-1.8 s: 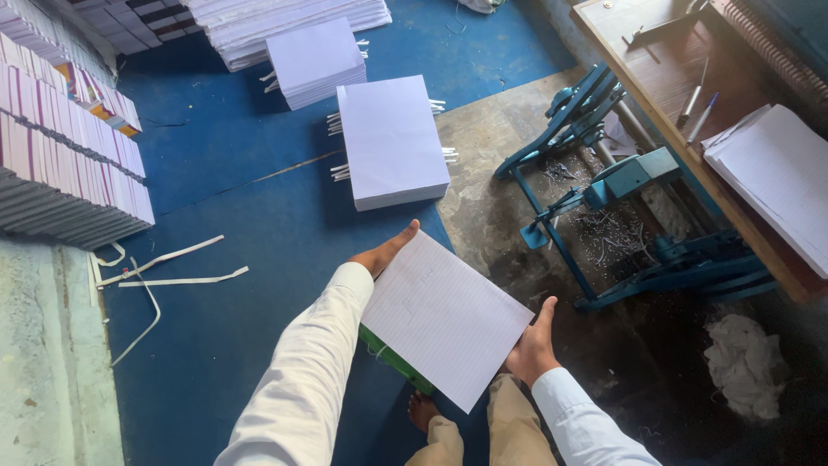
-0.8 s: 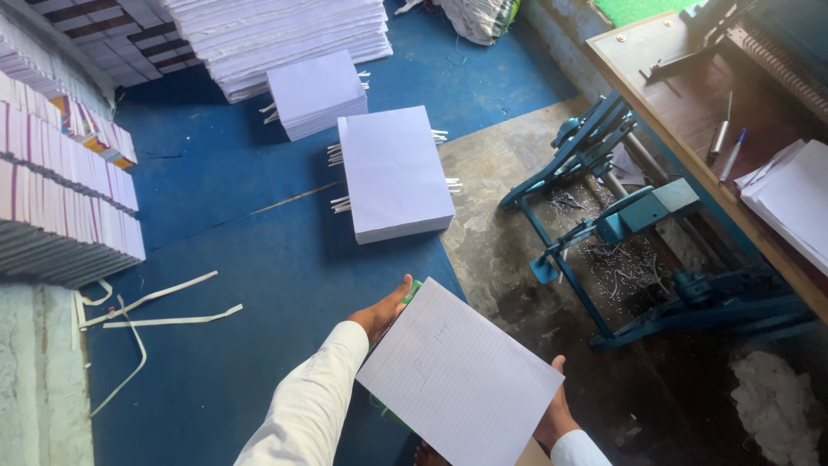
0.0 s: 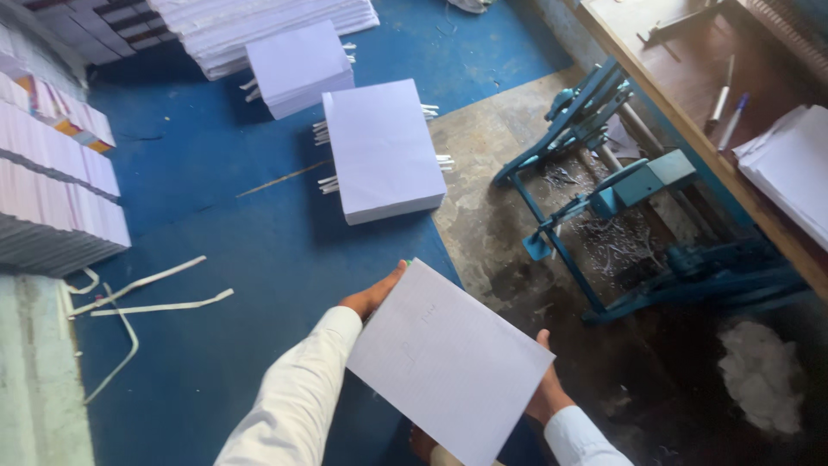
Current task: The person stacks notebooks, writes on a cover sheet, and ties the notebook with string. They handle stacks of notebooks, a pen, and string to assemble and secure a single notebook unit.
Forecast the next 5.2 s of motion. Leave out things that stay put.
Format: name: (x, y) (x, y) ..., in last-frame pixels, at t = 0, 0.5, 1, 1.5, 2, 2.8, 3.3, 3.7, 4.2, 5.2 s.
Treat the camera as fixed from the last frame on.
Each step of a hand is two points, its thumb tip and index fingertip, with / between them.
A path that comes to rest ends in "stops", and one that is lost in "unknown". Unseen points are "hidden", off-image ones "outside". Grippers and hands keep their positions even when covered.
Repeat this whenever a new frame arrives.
white lined cover sheet: (449, 362) (453, 362) (449, 360) (446, 372) (460, 387) (454, 400) (454, 402) (455, 406) (457, 416) (456, 426)
stack of dark-covered notebooks: (449, 365) (452, 363) (443, 359) (438, 373) (453, 393) (474, 444) stops
left hand: (408, 264)/(429, 284) (406, 262)/(427, 283) (401, 258)/(423, 285) (382, 279)/(407, 303) (377, 307)/(402, 328) (364, 332)/(355, 317) (376, 383)/(342, 362) (381, 429)/(335, 415) outside/(397, 463) outside/(418, 463)
right hand: (544, 334)/(500, 346) (547, 331)/(500, 345) (538, 328)/(492, 339) (534, 347)/(489, 352) (528, 392)/(491, 394) (590, 411)/(568, 397) (522, 418)/(562, 392) (519, 380)/(556, 347) (501, 379)/(522, 334) (483, 414)/(493, 348)

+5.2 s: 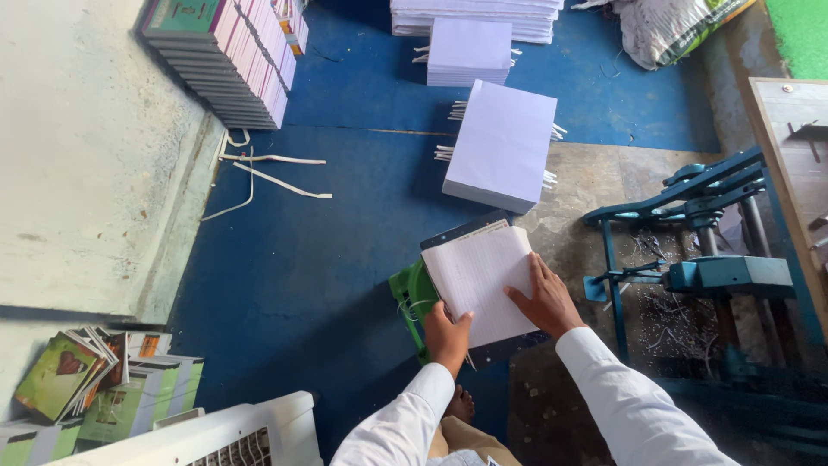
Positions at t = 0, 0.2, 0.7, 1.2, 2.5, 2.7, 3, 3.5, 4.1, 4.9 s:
white lined cover sheet: (484, 285) (485, 289) (487, 291) (499, 294) (515, 280) (517, 283) (515, 282) (514, 284) (506, 273) (506, 273)
white tying string: (411, 308) (411, 308) (411, 308) (411, 308) (411, 308) hidden hidden hidden hidden (401, 284)
left hand: (470, 312)/(443, 300) (471, 323)/(446, 311) (466, 321)/(451, 317) (471, 306)/(469, 311) (444, 287)/(459, 289) (440, 274)/(455, 286) (468, 280)/(467, 290) (462, 283)/(463, 289) (435, 274)/(431, 268) (435, 269)/(433, 267)
right hand: (506, 287)/(534, 251) (506, 295)/(533, 253) (510, 297)/(530, 250) (509, 295)/(543, 244) (541, 255)/(554, 246) (547, 246)/(556, 237) (535, 262)/(548, 236) (537, 262)/(548, 233) (536, 226)/(529, 232) (520, 228)/(517, 236)

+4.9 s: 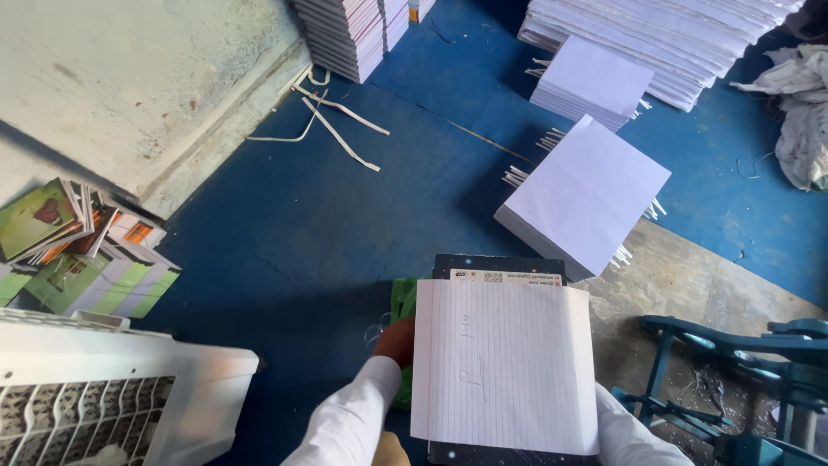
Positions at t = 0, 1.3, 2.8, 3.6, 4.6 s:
white tying string: (378, 329) (619, 400) (648, 401) (669, 427) (533, 414)
left hand: (420, 333)/(420, 328) (385, 368)/(374, 365) (419, 367)/(402, 376) (430, 387)/(419, 399) (556, 376)/(553, 388)
right hand: (539, 327)/(532, 332) (643, 393)/(642, 398) (737, 379)/(742, 383) (813, 409)/(812, 415) outside/(506, 451)

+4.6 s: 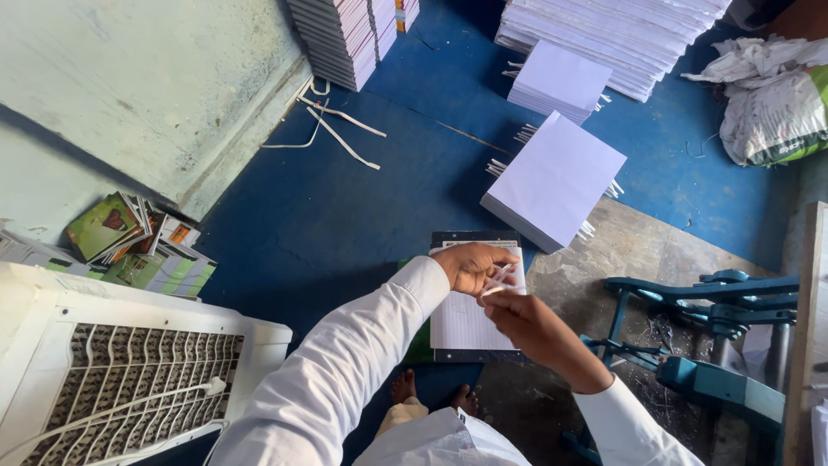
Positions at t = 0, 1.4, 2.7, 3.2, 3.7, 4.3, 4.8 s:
white tying string: (498, 281) (517, 287) (514, 284) (542, 311) (530, 316) (536, 316) (519, 296)
left hand: (516, 259)/(515, 270) (523, 261)/(520, 276) (495, 281)/(483, 276) (554, 286)/(537, 297) (550, 266)/(534, 282) (560, 261)/(556, 270) (506, 263)/(510, 271)
right hand: (485, 310)/(478, 302) (510, 279)/(502, 272) (529, 265)/(522, 276) (548, 305)/(538, 289) (534, 274)/(543, 281) (528, 281)/(534, 286) (523, 272)/(520, 280)

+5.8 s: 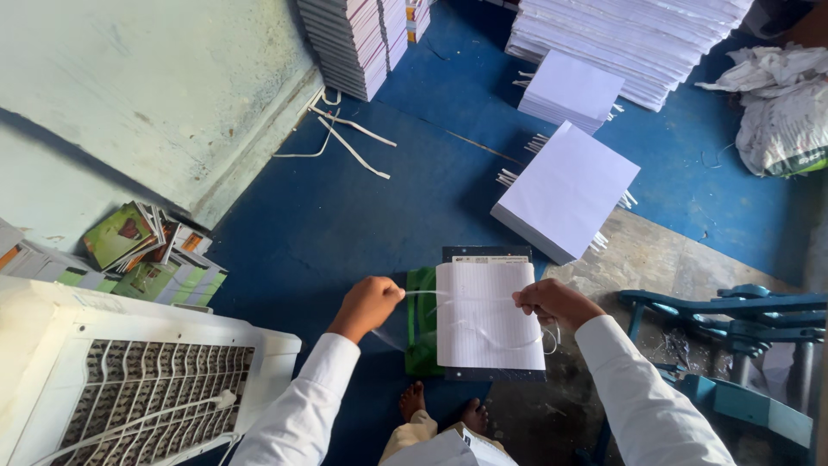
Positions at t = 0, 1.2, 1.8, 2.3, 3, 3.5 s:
white tying string: (476, 302) (544, 327) (537, 323) (501, 299) (505, 304) (504, 305)
left hand: (401, 292)/(396, 288) (536, 307)/(533, 318) (520, 292)/(520, 303) (486, 284)/(478, 294) (483, 296)/(482, 300) (491, 297)/(488, 302)

